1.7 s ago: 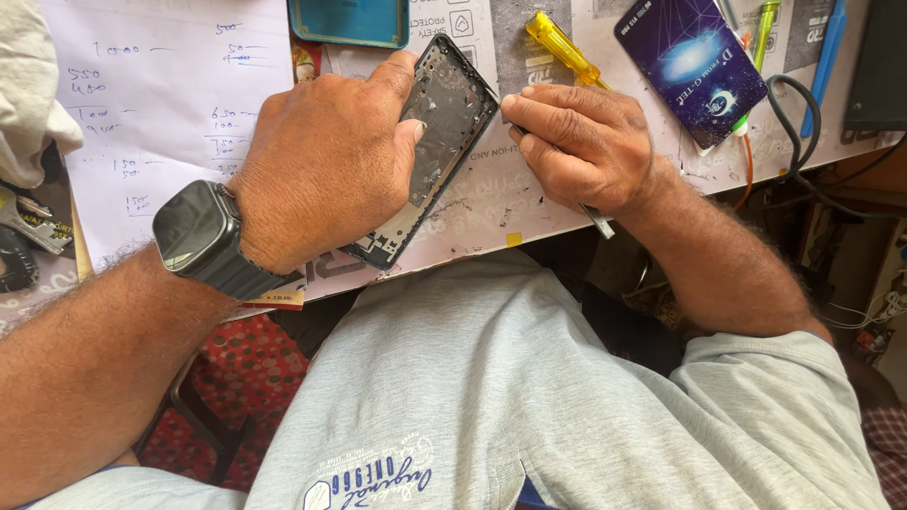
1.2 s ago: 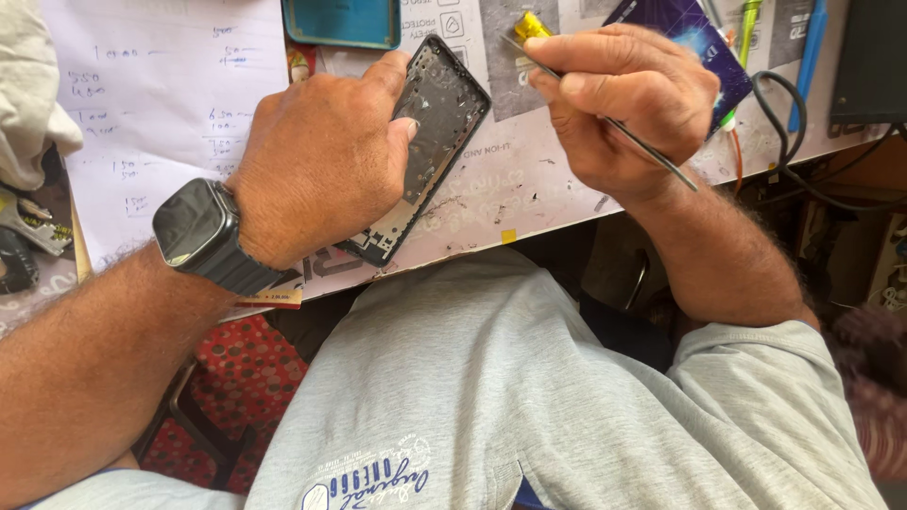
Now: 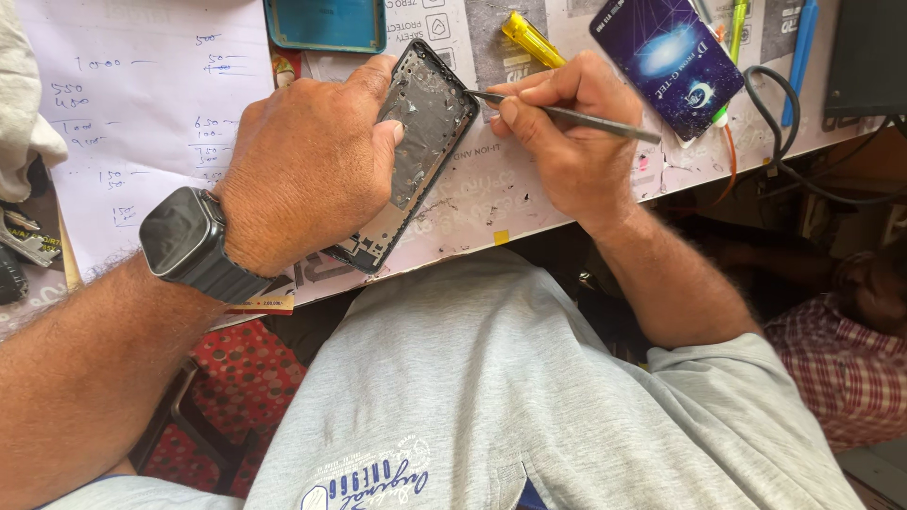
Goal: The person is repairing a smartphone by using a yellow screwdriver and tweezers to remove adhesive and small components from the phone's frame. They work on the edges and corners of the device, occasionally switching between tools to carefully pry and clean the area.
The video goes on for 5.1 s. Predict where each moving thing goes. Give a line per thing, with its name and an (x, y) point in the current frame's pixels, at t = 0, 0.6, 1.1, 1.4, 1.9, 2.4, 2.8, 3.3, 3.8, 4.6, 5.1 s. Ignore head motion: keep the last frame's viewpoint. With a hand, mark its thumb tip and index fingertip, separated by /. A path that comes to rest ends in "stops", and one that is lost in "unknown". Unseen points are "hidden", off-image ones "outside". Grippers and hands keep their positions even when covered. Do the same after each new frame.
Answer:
black smartphone frame: (405, 154) (401, 156) (407, 153) (407, 154) (407, 155) (406, 155) (405, 152) (403, 163) (392, 155) (391, 169) (393, 172)
metal tweezers: (564, 115) (543, 140) (553, 155) (554, 129) (636, 85) (582, 111) (603, 57) (547, 118) (533, 43) stops
yellow screwdriver: (536, 42) (536, 42) (536, 42) (536, 42) (536, 42) (536, 42) (536, 42) (536, 42) (584, 30) (617, 77) (548, 101)
left hand: (393, 134)/(385, 60) (391, 135)/(383, 63) (397, 136)/(390, 61) (396, 138)/(388, 59) (394, 140)/(385, 62) (394, 138)/(385, 61) (394, 137)/(383, 63) (391, 131)/(391, 68) (414, 177)/(384, 73) (393, 143)/(386, 65) (396, 146)/(407, 92)
right hand: (511, 99)/(535, 103) (497, 130)/(530, 122) (493, 132)/(518, 133) (502, 123)/(533, 124) (595, 78)/(621, 62) (539, 71)/(529, 73) (552, 39)/(566, 58) (516, 126)/(541, 109) (577, 75)/(599, 55) (566, 79)/(602, 54) (506, 115)/(535, 86)

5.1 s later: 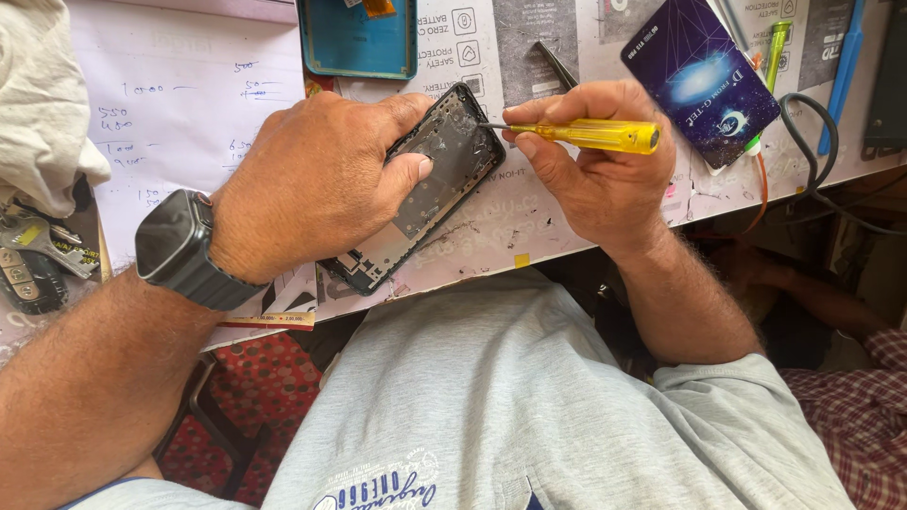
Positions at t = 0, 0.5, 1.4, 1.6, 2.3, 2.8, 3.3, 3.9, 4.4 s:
black smartphone frame: (417, 190) (424, 193) (419, 193) (418, 193) (421, 195) (421, 194) (417, 192) (424, 194) (403, 214)
metal tweezers: (561, 72) (561, 72) (561, 72) (561, 72) (561, 72) (561, 72) (561, 72) (607, 111) (538, 167)
yellow screwdriver: (575, 133) (567, 163) (560, 158) (560, 156) (572, 156) (564, 102) (574, 115) stops
left hand: (421, 165)/(433, 112) (427, 170)/(425, 102) (422, 170)/(422, 108) (419, 172)/(421, 106) (419, 175)/(423, 109) (416, 178)/(426, 107) (407, 172)/(418, 121) (416, 172)/(429, 130) (411, 194)/(442, 149)
right hand: (529, 137)/(560, 110) (526, 150)/(547, 136) (523, 164)/(539, 152) (520, 163)/(536, 153) (526, 154)/(553, 133) (562, 139)/(592, 113) (589, 133)/(599, 115) (575, 141)/(600, 122) (492, 190)/(511, 126)

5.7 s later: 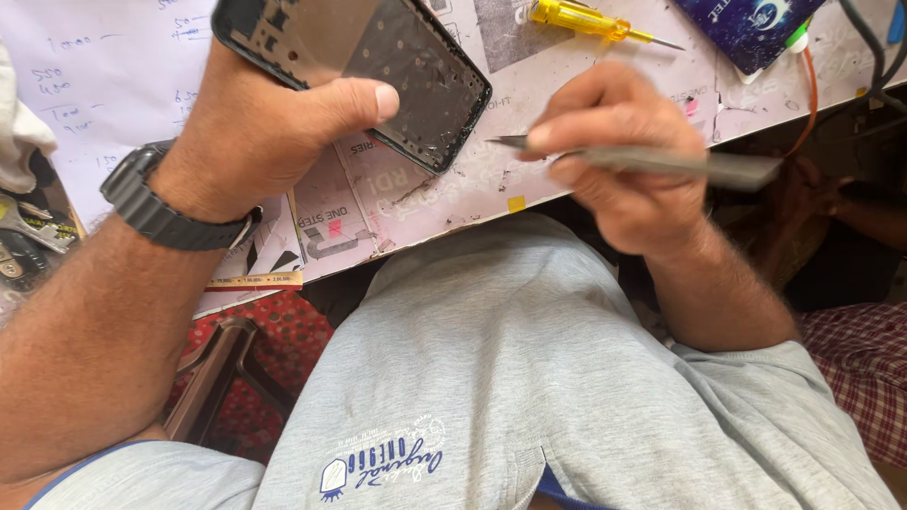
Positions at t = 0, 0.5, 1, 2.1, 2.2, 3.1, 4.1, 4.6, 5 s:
black smartphone frame: (354, 60) (342, 58) (345, 60) (336, 62) (339, 61) (344, 56) stops
metal tweezers: (635, 159) (569, 173) (570, 177) (577, 164) (567, 169) (567, 178) (574, 170) stops
left hand: (388, 104)/(386, 32) (372, 98)/(378, 45) (381, 105)/(405, 35) (370, 107)/(407, 30) (376, 105)/(405, 31) (375, 100)/(406, 21) (374, 96)/(398, 25) (377, 97)/(403, 24) (376, 96)/(405, 26)
right hand: (560, 172)/(547, 145) (526, 165)/(532, 152) (523, 154)/(531, 159) (529, 152)/(549, 153) (523, 161)/(543, 157) (517, 150)/(541, 160) (523, 147)/(544, 155) (520, 151)/(545, 158) (518, 154)/(540, 156)

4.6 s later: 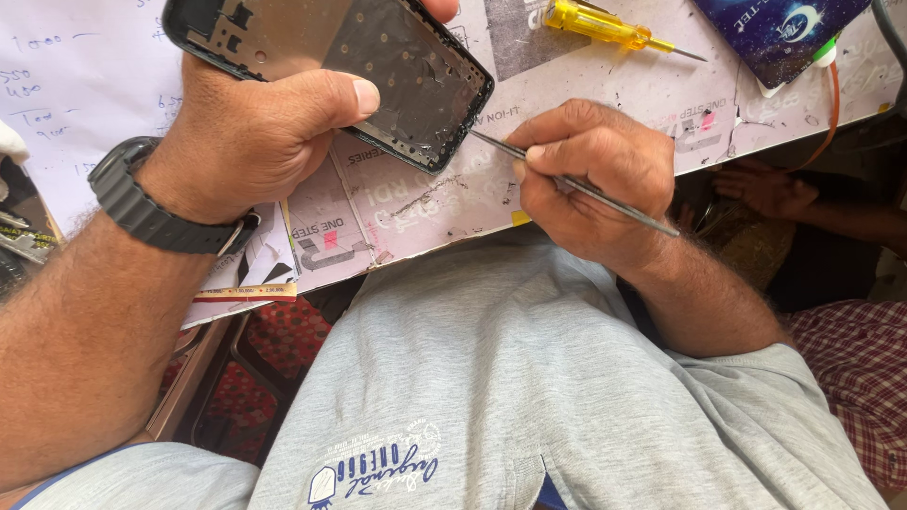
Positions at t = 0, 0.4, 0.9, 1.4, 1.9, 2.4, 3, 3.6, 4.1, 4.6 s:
metal tweezers: (574, 183) (572, 182) (591, 178) (590, 179) (583, 174) (584, 159) (584, 167) (593, 155) (600, 153) (579, 171)
left hand: (370, 97)/(398, 21) (369, 95)/(400, 23) (375, 97)/(403, 24) (374, 92)/(407, 23) (376, 95)/(404, 14) (371, 95)/(400, 11) (359, 106)/(415, 4) (364, 98)/(418, 0) (359, 102)/(417, 2) (364, 103)/outside
right hand: (520, 152)/(545, 160) (518, 155)/(540, 159) (536, 147)/(557, 155) (538, 148)/(556, 153) (528, 142)/(552, 151) (530, 125)/(551, 135) (531, 137)/(554, 139) (534, 129)/(560, 138) (542, 126)/(562, 131) (529, 138)/(553, 147)

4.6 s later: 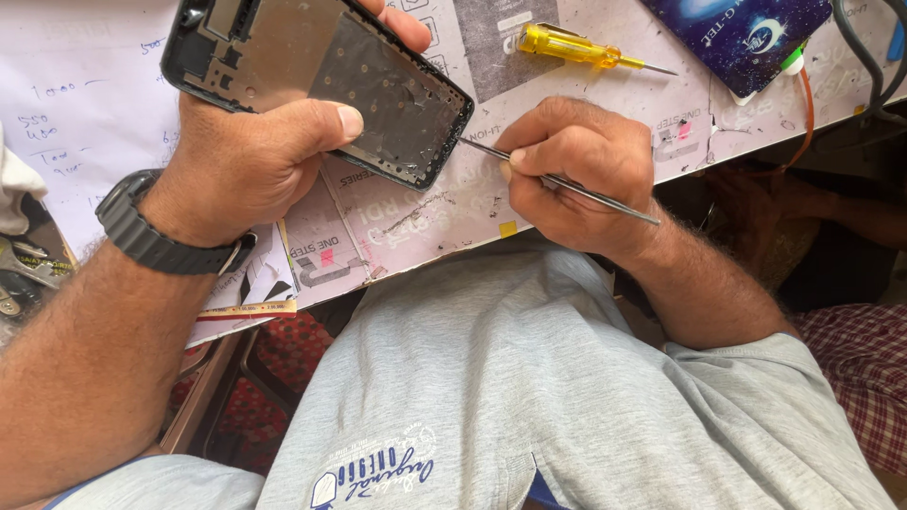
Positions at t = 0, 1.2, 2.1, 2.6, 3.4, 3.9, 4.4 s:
metal tweezers: (560, 180) (572, 165) (579, 156) (582, 150) (567, 156) (576, 152) (580, 139)
left hand: (346, 128)/(387, 27) (356, 120)/(388, 33) (343, 136)/(376, 21) (348, 132)/(375, 13) (364, 129)/(383, 29) (369, 126)/(386, 31) (364, 129)/(393, 38)
right hand: (510, 151)/(532, 159) (519, 135)/(543, 143) (528, 130)/(549, 135) (533, 125)/(551, 134) (505, 127)/(523, 131) (509, 127)/(528, 132) (511, 124)/(528, 125)

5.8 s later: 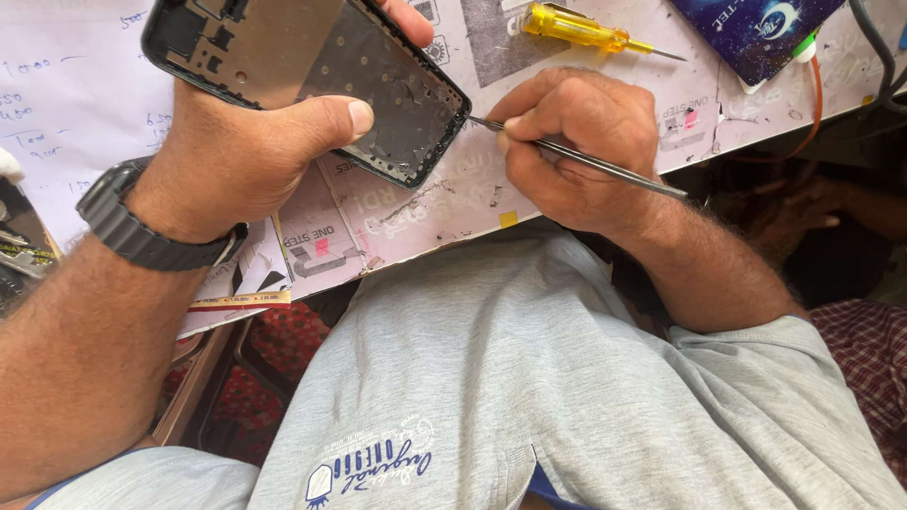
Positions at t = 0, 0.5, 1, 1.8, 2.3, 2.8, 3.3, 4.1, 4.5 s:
metal tweezers: (577, 157) (567, 173) (573, 169) (559, 183) (568, 180) (553, 206) (584, 179) (566, 173) (575, 160)
left hand: (361, 122)/(402, 37) (360, 122)/(401, 34) (363, 117)/(402, 37) (364, 122)/(393, 23) (363, 120)/(383, 6) (361, 121)/(398, 29) (362, 120)/(405, 38) (354, 123)/(383, 28) (352, 119)/(389, 32)
right hand: (509, 130)/(528, 133) (497, 137)/(519, 143) (498, 144)/(518, 146) (489, 160)/(513, 160) (497, 155)/(518, 153) (481, 170)/(502, 169) (518, 125)/(540, 135) (496, 151)/(518, 139) (505, 134)/(522, 139)

